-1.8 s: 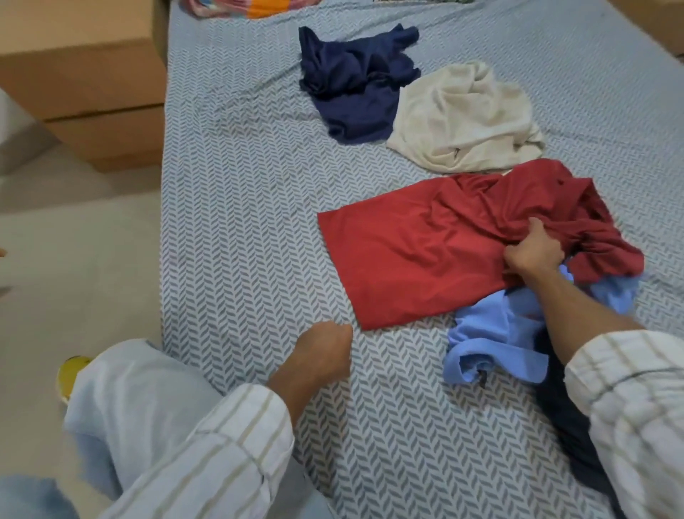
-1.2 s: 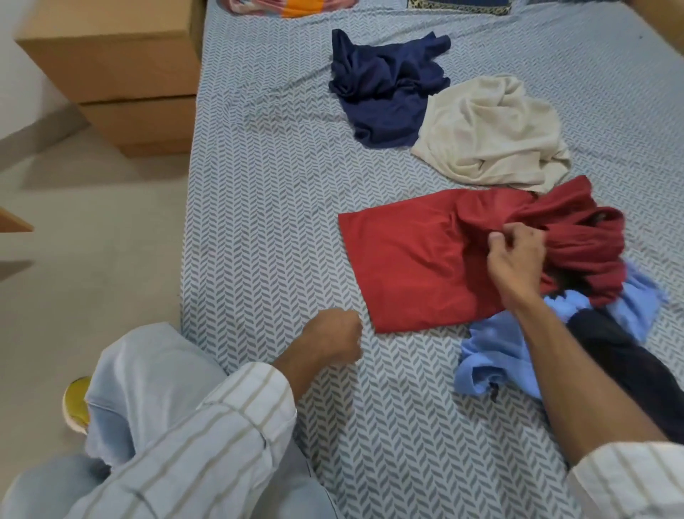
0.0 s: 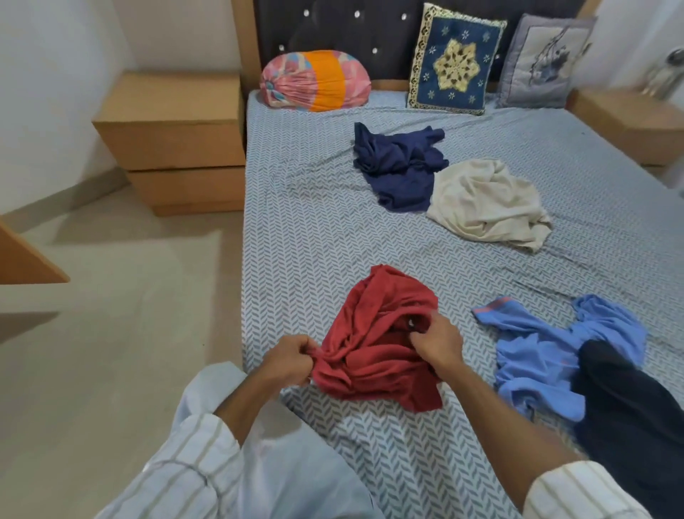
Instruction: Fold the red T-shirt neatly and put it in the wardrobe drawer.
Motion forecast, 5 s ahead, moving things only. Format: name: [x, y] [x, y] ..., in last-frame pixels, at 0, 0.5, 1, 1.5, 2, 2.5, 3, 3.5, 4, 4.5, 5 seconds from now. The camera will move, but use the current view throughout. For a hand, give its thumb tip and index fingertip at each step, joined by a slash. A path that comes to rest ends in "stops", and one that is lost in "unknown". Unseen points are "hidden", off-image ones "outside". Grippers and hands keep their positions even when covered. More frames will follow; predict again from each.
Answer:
red polo T-shirt: [376, 342] [381, 321] [408, 213] [428, 185] [432, 209] [447, 220] [437, 163] [417, 94] [392, 204] [420, 43] [428, 154]
left hand: [304, 369]/[321, 361] [363, 228]/[355, 240] [341, 36]/[336, 65] [338, 35]/[332, 55] [315, 10]/[316, 30] [298, 14]/[288, 2] [358, 27]/outside outside [285, 80]/[294, 92] outside [292, 143]/[317, 141]
right hand: [413, 336]/[420, 323] [406, 240]/[398, 211] [495, 30]/[469, 34] [567, 30]/[553, 32] [647, 4]/[618, 49] [623, 106]/[625, 78] outside outside [557, 106]/[540, 114] outside [550, 179]/[541, 160]

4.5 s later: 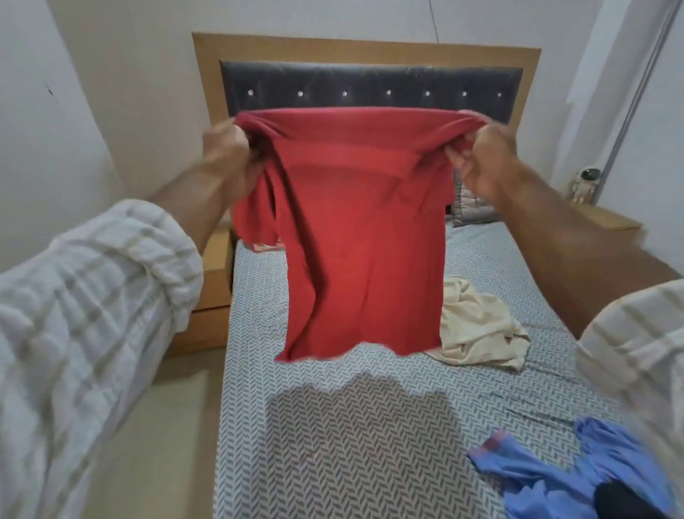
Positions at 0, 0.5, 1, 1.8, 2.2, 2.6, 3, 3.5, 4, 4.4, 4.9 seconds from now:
red polo T-shirt: [358, 230] [377, 317] [383, 475] [381, 496] [384, 518] outside [370, 505] [360, 509] [381, 503] [368, 490] [367, 481]
left hand: [244, 146]/[267, 127] [250, 337]/[273, 329] outside outside outside outside outside outside outside [284, 483]/[272, 504] [279, 482]/[273, 487]
right hand: [464, 146]/[451, 121] [488, 333]/[474, 320] outside outside outside outside outside outside outside [294, 412]/[297, 415] [287, 345]/[289, 343]

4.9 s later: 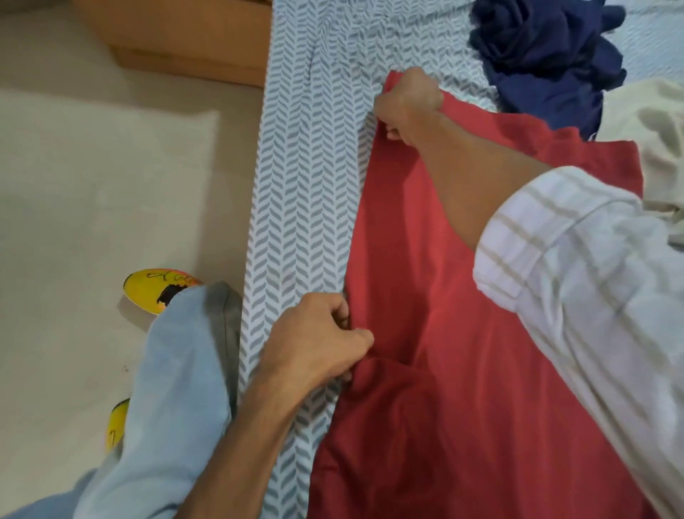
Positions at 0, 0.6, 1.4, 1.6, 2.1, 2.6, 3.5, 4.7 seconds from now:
red polo T-shirt: [481, 358] [464, 350] [458, 345] [486, 335] [493, 326] [496, 332] [474, 359] [583, 447]
left hand: [362, 331]/[350, 334] [343, 312]/[330, 326] [565, 263]/[561, 260] [616, 215]/[609, 213] [642, 151]/[643, 146] [656, 150]/[660, 149] [575, 496]/[566, 456] outside
right hand: [387, 102]/[389, 99] [377, 79]/[373, 84] [627, 289]/[638, 283] [644, 292]/[641, 282] [646, 287]/[644, 283] [638, 295]/[641, 304] [674, 396]/[661, 394] [496, 497]/[501, 472]

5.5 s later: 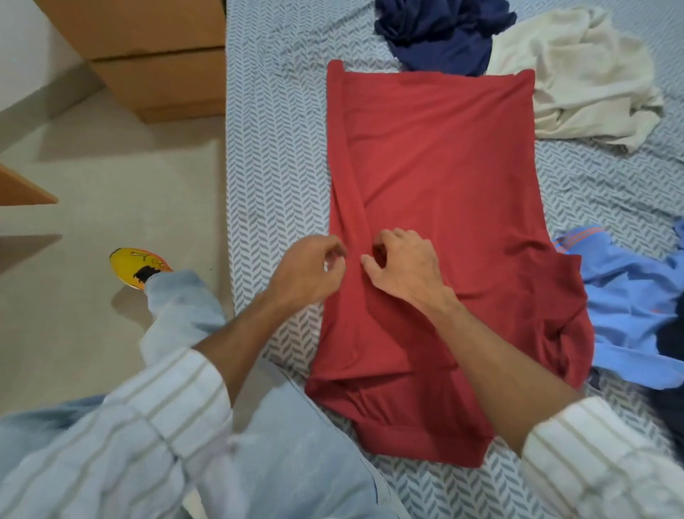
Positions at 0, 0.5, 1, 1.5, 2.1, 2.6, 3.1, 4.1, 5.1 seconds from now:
red polo T-shirt: [449, 262] [439, 243] [439, 231] [439, 233] [450, 235] [454, 258] [454, 263] [451, 264] [451, 284]
left hand: [340, 259]/[345, 259] [352, 142]/[332, 120] [307, 69]/[294, 47] [312, 59]/[302, 49] [400, 76]/[404, 69] [352, 245]/[335, 237] [361, 351]/[347, 344] [337, 424]/[326, 399] [324, 436]/[311, 425]
right hand: [364, 257]/[378, 250] [370, 247]/[380, 250] [370, 248]/[380, 249] [372, 248]/[383, 250] [380, 250]/[389, 251] [398, 237]/[401, 244] [394, 272]/[418, 274] [406, 301]/[416, 269] [399, 401]/[389, 389]

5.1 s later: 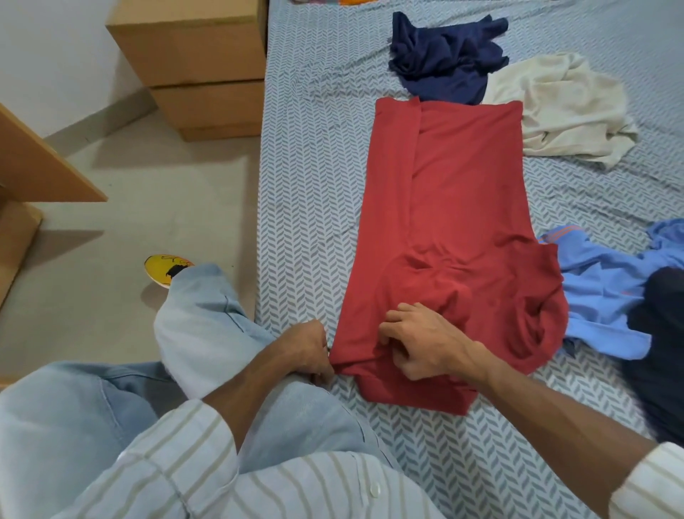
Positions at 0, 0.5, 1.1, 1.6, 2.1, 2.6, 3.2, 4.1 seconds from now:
red polo T-shirt: [444, 257] [446, 248] [435, 248] [436, 246] [437, 245] [441, 254] [436, 251] [420, 249]
left hand: [331, 384]/[321, 372] [395, 270]/[388, 271] [409, 252]/[396, 257] [417, 255]/[406, 259] [418, 251]/[405, 260] [423, 250]/[407, 257] [413, 247]/[419, 245] [411, 210]/[413, 236]
right hand: [397, 356]/[389, 348] [396, 242]/[410, 250] [405, 171]/[405, 166] [413, 117]/[413, 113] [423, 107]/[423, 102] [506, 216]/[525, 218] [499, 251]/[510, 248] [420, 239]/[421, 232]

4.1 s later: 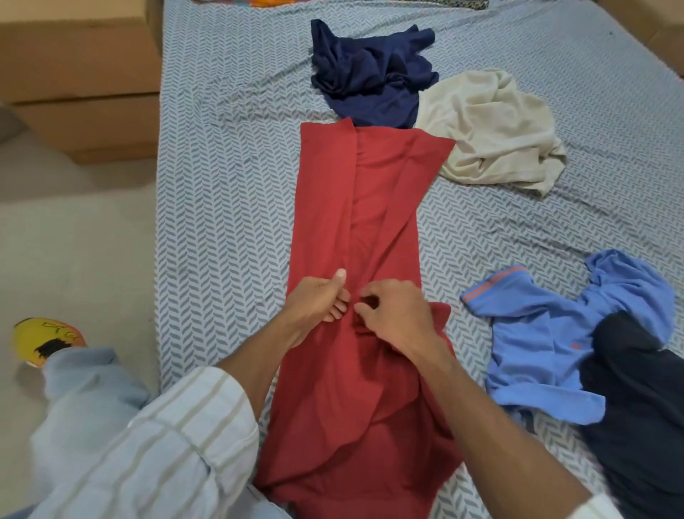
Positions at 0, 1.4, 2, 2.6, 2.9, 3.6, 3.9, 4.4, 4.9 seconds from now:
red polo T-shirt: [358, 316] [352, 299] [354, 293] [359, 323] [353, 327] [350, 338] [351, 335] [353, 336] [354, 341]
left hand: [344, 271]/[350, 299] [354, 307]/[343, 309] [345, 307]/[338, 308] [356, 323]/[341, 300] [317, 322]/[331, 355] [295, 398]/[297, 375] [320, 417]/[296, 366] [313, 420]/[299, 380] [309, 428]/[301, 394]
right hand: [357, 304]/[358, 292] [354, 142]/[345, 140] [354, 195]/[354, 181] [415, 318]/[421, 302] [339, 381]/[345, 306] [421, 420]/[404, 396] [442, 431]/[432, 385] [446, 430]/[443, 417] [447, 466]/[444, 423]

